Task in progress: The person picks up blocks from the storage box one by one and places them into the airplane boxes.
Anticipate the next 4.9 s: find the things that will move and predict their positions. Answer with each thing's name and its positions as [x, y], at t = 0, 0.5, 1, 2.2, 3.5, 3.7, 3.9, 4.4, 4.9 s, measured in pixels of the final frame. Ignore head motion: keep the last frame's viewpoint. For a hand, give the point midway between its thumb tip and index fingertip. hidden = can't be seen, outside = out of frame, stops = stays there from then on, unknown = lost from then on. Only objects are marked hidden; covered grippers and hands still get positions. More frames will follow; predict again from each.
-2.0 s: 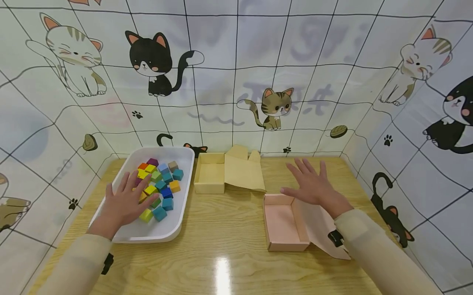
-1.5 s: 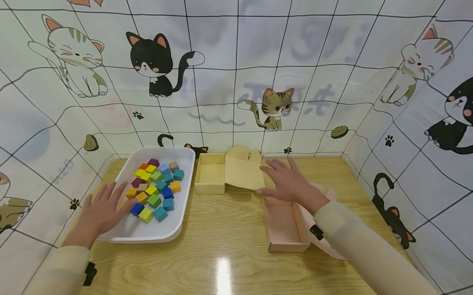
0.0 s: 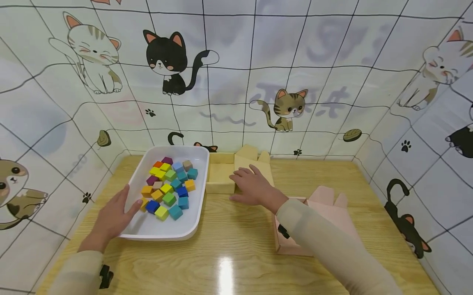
white plastic storage tray: [166, 193] [176, 195] [182, 194] [178, 195] stops
teal block: [183, 202] [183, 202] [183, 202] [197, 200] [231, 166] [231, 164] [230, 164] [225, 162] [225, 165]
left hand: [138, 194] [148, 195] [154, 194] [153, 190] [155, 188] unknown
right hand: [233, 188] [230, 188] [218, 190] [199, 204] [235, 171] [237, 167] [235, 167] stops

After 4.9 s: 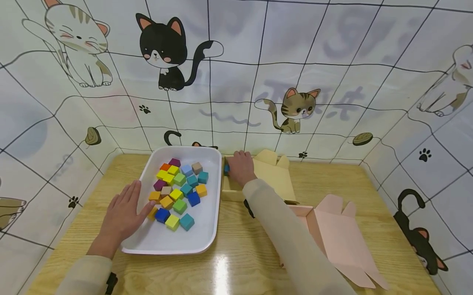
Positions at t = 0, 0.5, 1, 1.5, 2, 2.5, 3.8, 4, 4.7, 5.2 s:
orange block: [201, 190] [201, 190] [201, 190] [201, 190] [200, 191] [199, 185] [239, 169] stops
right hand: [234, 170] [234, 170] [228, 164] [206, 187] [207, 188] [206, 184] [245, 172] [245, 172] [244, 171] [239, 167]

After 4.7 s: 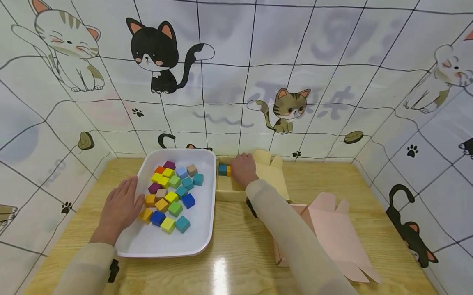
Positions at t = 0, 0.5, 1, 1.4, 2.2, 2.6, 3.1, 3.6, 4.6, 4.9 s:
teal block: [183, 225] [183, 225] [183, 225] [183, 225] [180, 224] [187, 213] [197, 190] [225, 168] [237, 171] [237, 172]
right hand: [239, 171] [233, 167] [197, 192] [186, 220] [182, 227] [188, 216] [201, 191] [229, 169] [243, 174] [244, 174]

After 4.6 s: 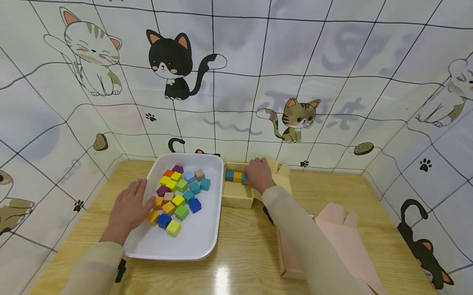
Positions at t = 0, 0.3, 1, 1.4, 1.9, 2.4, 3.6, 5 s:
dark blue block: [194, 205] [194, 205] [194, 205] [194, 205] [194, 205] [195, 205] [193, 208] [211, 176]
right hand: [250, 180] [251, 181] [249, 177] [226, 177] [204, 197] [199, 204] [197, 208] [217, 177]

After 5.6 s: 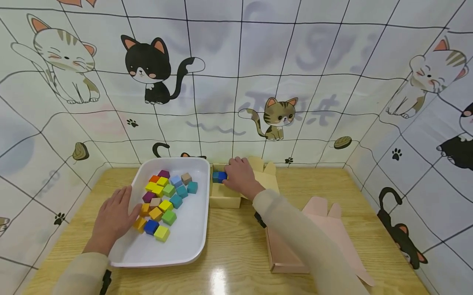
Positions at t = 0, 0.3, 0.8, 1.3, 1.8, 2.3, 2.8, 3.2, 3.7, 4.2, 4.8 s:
right hand: [229, 179] [225, 183] [221, 181] [220, 182] [220, 183] [219, 182] [224, 175] [221, 176] [186, 211] [177, 216] [175, 218]

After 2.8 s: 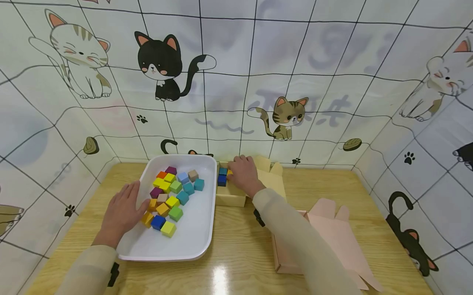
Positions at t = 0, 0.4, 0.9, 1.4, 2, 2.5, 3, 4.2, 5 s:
green block: [176, 213] [176, 213] [176, 213] [176, 213] [179, 215] [181, 217] [185, 199] [231, 175] [231, 179]
right hand: [231, 174] [229, 174] [193, 208] [184, 213] [182, 215] [184, 218] [189, 199] [238, 177] [237, 182]

